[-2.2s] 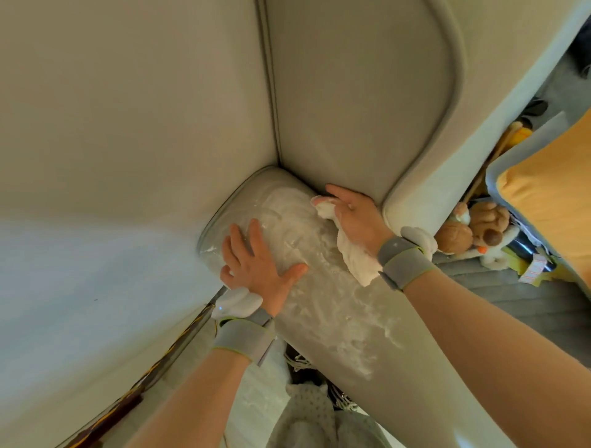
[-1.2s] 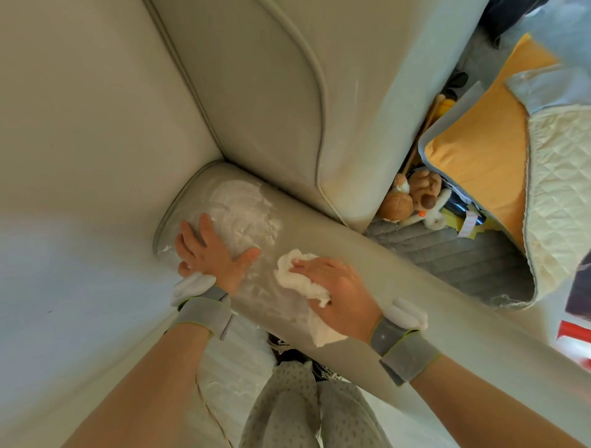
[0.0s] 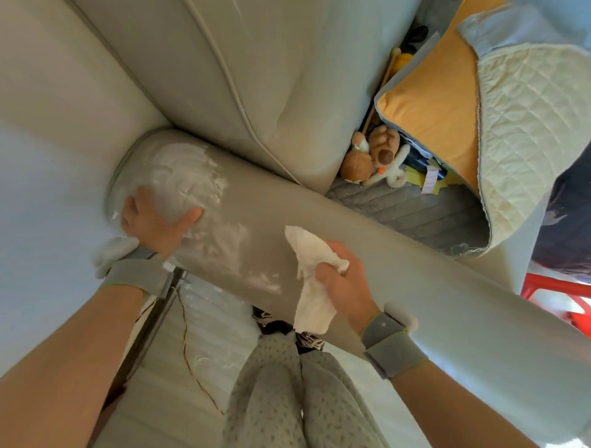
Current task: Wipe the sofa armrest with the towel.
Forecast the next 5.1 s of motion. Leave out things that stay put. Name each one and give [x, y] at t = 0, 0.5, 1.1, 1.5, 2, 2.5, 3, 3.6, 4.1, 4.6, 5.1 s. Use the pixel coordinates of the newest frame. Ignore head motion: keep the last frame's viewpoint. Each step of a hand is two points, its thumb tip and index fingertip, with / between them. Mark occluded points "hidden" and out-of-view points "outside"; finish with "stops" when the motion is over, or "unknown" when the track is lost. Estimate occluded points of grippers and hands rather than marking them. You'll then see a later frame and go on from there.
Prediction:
white towel: [313, 279] [306, 277] [328, 285] [241, 261] [318, 270] [266, 250] [218, 219] [365, 251] [208, 252] [228, 196] [201, 192]
left hand: [205, 201]/[142, 188] [205, 261]/[197, 265] [150, 237]/[144, 231] [128, 226]/[141, 230] [128, 229]/[137, 229] [138, 233]/[145, 233] [135, 210]/[138, 227] [137, 212]/[142, 223] [139, 212]/[138, 228] [137, 209]/[137, 226] [131, 206]/[136, 230]
right hand: [318, 267]/[306, 246] [304, 302]/[304, 267] [311, 300]/[329, 270] [225, 293]/[236, 252] [313, 271]/[331, 249] [255, 263]/[271, 235] [183, 255]/[209, 224] [369, 242]/[368, 237] [214, 245]/[209, 238] [224, 179]/[239, 163] [182, 174]/[203, 159]

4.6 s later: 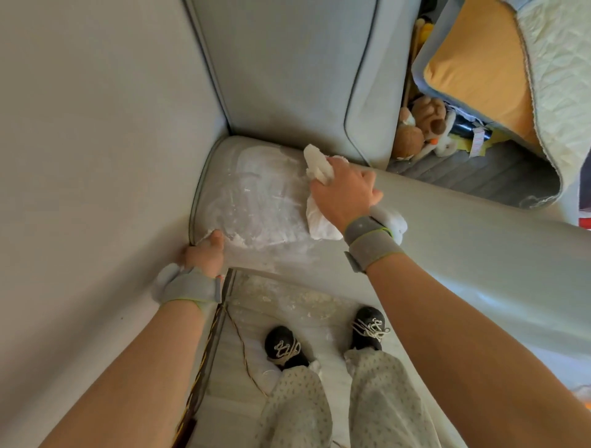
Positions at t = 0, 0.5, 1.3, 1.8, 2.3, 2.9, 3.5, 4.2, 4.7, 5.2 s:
white towel: [319, 192] [312, 190] [301, 197] [280, 176] [293, 192] [274, 179] [256, 180] [247, 218] [257, 176] [272, 240]
left hand: [216, 228]/[211, 246] [214, 225]/[205, 252] [217, 227]/[208, 255] [218, 229]/[211, 250] [217, 230]/[204, 250] [227, 235]/[207, 253] [222, 231]/[203, 252] [212, 244]/[209, 244] [213, 252]/[203, 247] [207, 254]/[202, 247]
right hand: [316, 174]/[322, 156] [299, 174]/[300, 157] [285, 183]/[277, 172] [263, 145]/[256, 136] [277, 178]/[265, 162] [247, 151]/[238, 150] [229, 150]/[229, 143] [268, 246]/[244, 244] [244, 170]/[229, 156] [283, 272]/[269, 267]

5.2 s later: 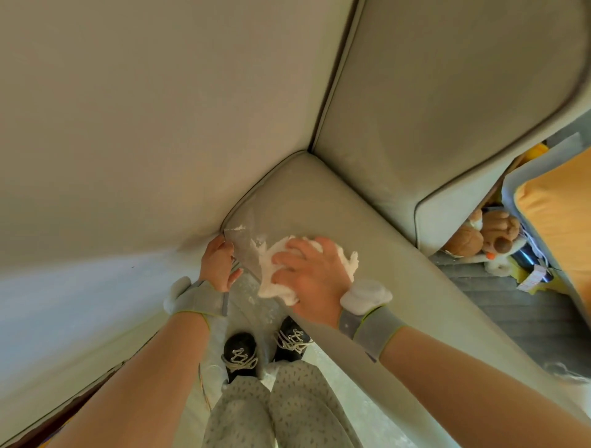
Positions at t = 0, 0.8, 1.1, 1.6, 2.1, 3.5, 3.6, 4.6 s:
white towel: [294, 266] [270, 298] [276, 304] [264, 382] [305, 389] [310, 389] [327, 407] [287, 339]
left hand: [230, 242]/[228, 232] [252, 287]/[264, 283] [260, 297]/[282, 308] [262, 323]/[297, 355] [295, 369]/[300, 355] [236, 273]/[240, 269] [239, 277]/[243, 274] [231, 249]/[241, 249]
right hand: [287, 301]/[277, 289] [282, 290]/[274, 281] [293, 299]/[281, 292] [303, 375]/[275, 394] [314, 381]/[325, 356] [327, 380]/[346, 370] [341, 398]/[362, 394] [294, 343]/[313, 323]

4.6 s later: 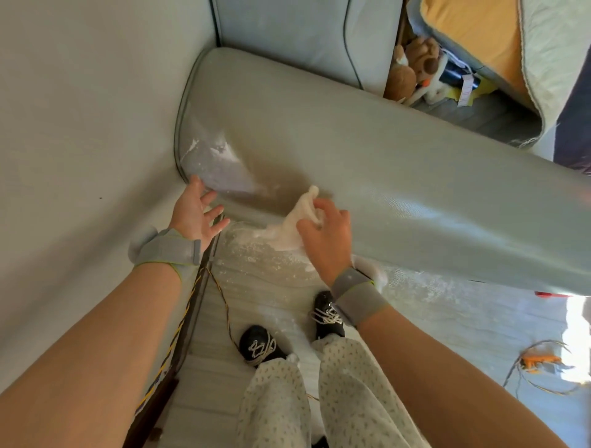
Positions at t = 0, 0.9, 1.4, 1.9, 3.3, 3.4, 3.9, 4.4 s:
white towel: [295, 224] [281, 205] [264, 140] [222, 102] [203, 110] [203, 116] [221, 147] [231, 191]
left hand: [197, 174]/[209, 179] [194, 176]/[203, 182] [181, 175]/[198, 171] [176, 175]/[184, 169] [176, 203]/[187, 191] [180, 209]/[191, 198] [180, 218]/[192, 206] [204, 207]/[214, 199]
right hand: [302, 221]/[310, 199] [287, 201]/[292, 178] [246, 174]/[239, 131] [212, 84]/[199, 50] [189, 144]/[187, 150] [186, 140]/[186, 154] [220, 180]/[224, 189] [218, 201]/[196, 179]

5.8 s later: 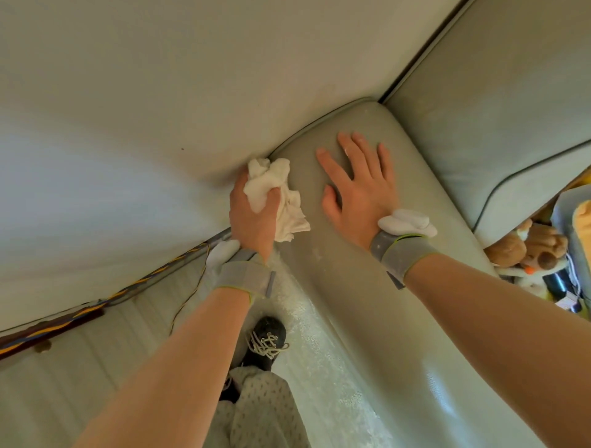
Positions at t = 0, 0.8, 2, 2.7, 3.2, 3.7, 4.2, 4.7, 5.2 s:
white towel: [275, 197] [276, 246] [267, 215] [313, 250] [309, 250] [314, 252] [342, 277] [348, 268] [380, 333]
left hand: [277, 190]/[270, 171] [279, 225]/[270, 211] [265, 188]/[259, 195] [325, 255]/[314, 231] [319, 254]/[307, 234] [330, 254]/[310, 235] [362, 288]/[340, 268] [362, 281]/[343, 258] [392, 325]/[380, 301]
right hand: [330, 182]/[323, 150] [330, 180]/[323, 148] [330, 181]/[324, 151] [332, 181]/[325, 149] [332, 182]/[326, 151] [331, 185]/[322, 150] [332, 192]/[318, 151] [332, 192]/[318, 151] [339, 204]/[331, 179]

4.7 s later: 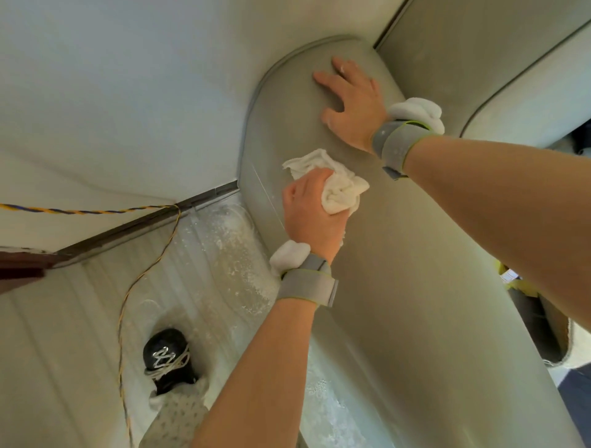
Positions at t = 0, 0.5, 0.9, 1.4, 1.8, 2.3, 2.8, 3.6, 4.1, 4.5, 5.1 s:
white towel: [334, 185] [363, 243] [333, 210] [364, 136] [432, 84] [369, 49] [373, 81] [384, 36] [417, 77] [414, 99] [402, 86]
left hand: [347, 198]/[330, 176] [376, 231]/[364, 214] [335, 177]/[333, 176] [324, 64]/[365, 111] [354, 101]/[341, 83] [348, 104]/[304, 56] [352, 103]/[302, 55] [345, 106]/[302, 59] [400, 79]/[374, 49] [402, 54]/[394, 70] [388, 40]/[373, 36]
right hand: [325, 110]/[315, 69] [334, 102]/[326, 89] [358, 160]/[336, 162] [364, 115]/[360, 99] [436, 80]/[462, 33] [375, 40]/[388, 20] [381, 82]/[373, 58] [387, 74]/[405, 27] [459, 32]/[443, 38] [426, 77]/[417, 75] [408, 73]/[400, 74]

